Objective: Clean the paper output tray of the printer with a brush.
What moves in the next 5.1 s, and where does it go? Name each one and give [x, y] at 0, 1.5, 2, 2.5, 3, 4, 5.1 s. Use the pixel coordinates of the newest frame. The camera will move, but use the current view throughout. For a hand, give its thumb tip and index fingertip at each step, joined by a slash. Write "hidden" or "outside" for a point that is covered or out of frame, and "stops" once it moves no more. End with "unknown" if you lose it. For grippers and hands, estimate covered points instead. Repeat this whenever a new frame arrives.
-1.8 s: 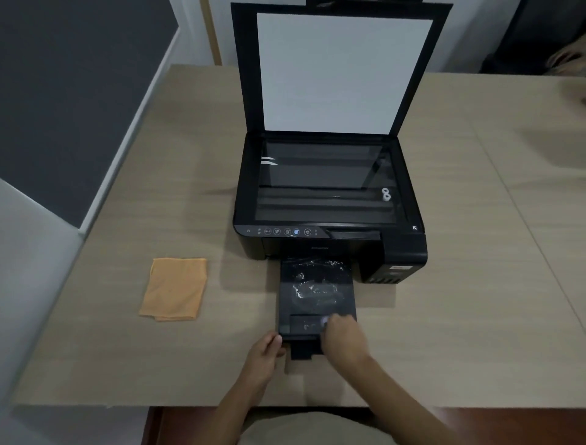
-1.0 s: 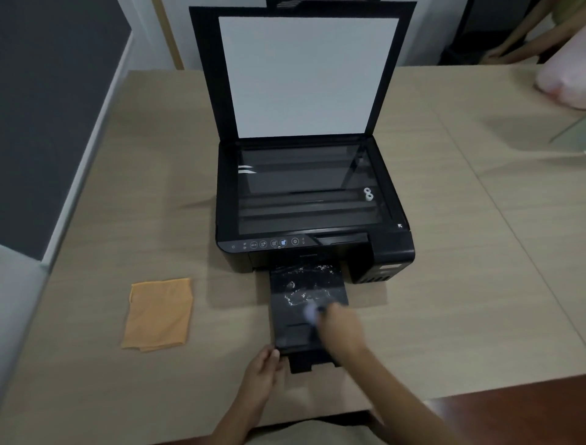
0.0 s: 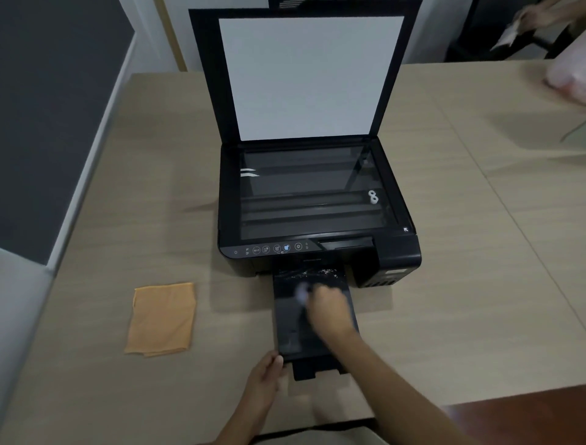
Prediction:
small black brush with pale bristles: [307, 295] [281, 315] [312, 274] [318, 314] [293, 333] [335, 291] [281, 292]
right hand: [317, 297]/[313, 297] [290, 312]/[290, 311] [320, 278]/[317, 274] [323, 318]/[317, 313] [297, 332]/[302, 336] [333, 301]/[328, 290] [291, 303]/[273, 284]

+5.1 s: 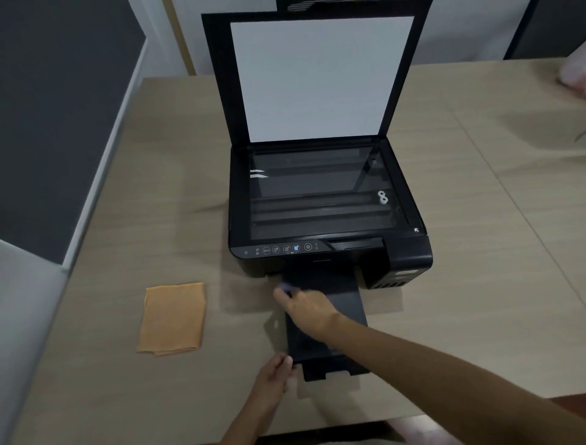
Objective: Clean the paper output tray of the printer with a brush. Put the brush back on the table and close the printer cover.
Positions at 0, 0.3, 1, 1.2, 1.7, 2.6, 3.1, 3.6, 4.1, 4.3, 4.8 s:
small black brush with pale bristles: [290, 291] [284, 298] [339, 314] [345, 340] [356, 344] [320, 327] [205, 381] [192, 388] stops
black printer cover with white lining: [317, 79] [317, 79] [317, 79] [317, 79] [317, 79] [317, 79] [317, 79] [317, 79] [317, 79] [314, 77] [322, 102]
left hand: [291, 356]/[297, 364] [289, 356]/[296, 361] [289, 359]/[294, 356] [290, 358]/[295, 356] [289, 360]/[293, 356] [282, 367]/[280, 359] [198, 382]/[193, 383] [164, 336]/[144, 335] [189, 49]/[190, 67] [210, 3]/[220, 25] [203, 61]/[217, 77]
right hand: [300, 302]/[281, 284] [294, 306]/[274, 294] [349, 315]/[342, 308] [356, 340]/[349, 328] [359, 337]/[356, 326] [328, 319]/[333, 323] [220, 383]/[218, 387] [239, 332]/[233, 333] [432, 53]/[426, 73] [431, 13]/[436, 26] [452, 50]/[429, 64]

